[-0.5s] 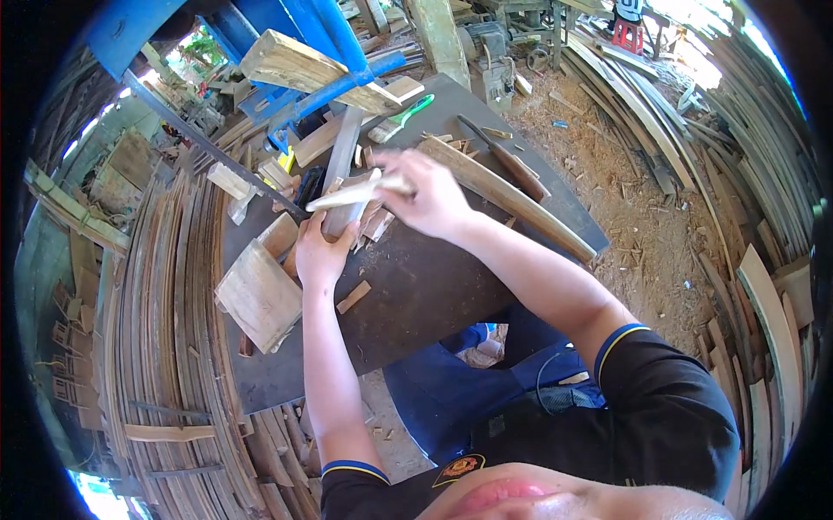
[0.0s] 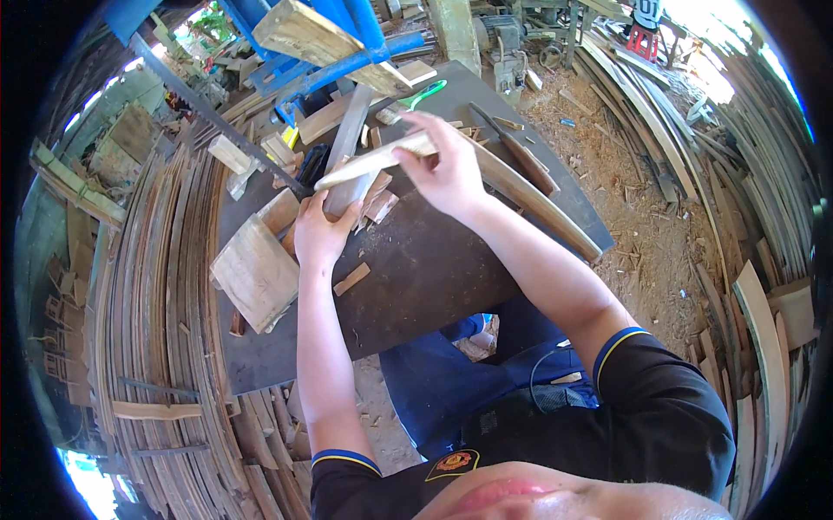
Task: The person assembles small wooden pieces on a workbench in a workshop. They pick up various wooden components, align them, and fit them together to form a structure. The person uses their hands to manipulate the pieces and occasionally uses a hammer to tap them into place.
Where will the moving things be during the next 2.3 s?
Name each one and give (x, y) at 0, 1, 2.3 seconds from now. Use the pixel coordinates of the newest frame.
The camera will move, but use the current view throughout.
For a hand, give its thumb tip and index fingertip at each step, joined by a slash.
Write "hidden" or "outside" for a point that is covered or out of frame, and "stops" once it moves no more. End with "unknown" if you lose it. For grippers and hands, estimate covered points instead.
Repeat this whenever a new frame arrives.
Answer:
thin pale wooden board: (374, 160) (376, 159) (359, 172)
right hand: (398, 154)/(400, 118) (391, 163)/(392, 122) (388, 185)/(381, 163)

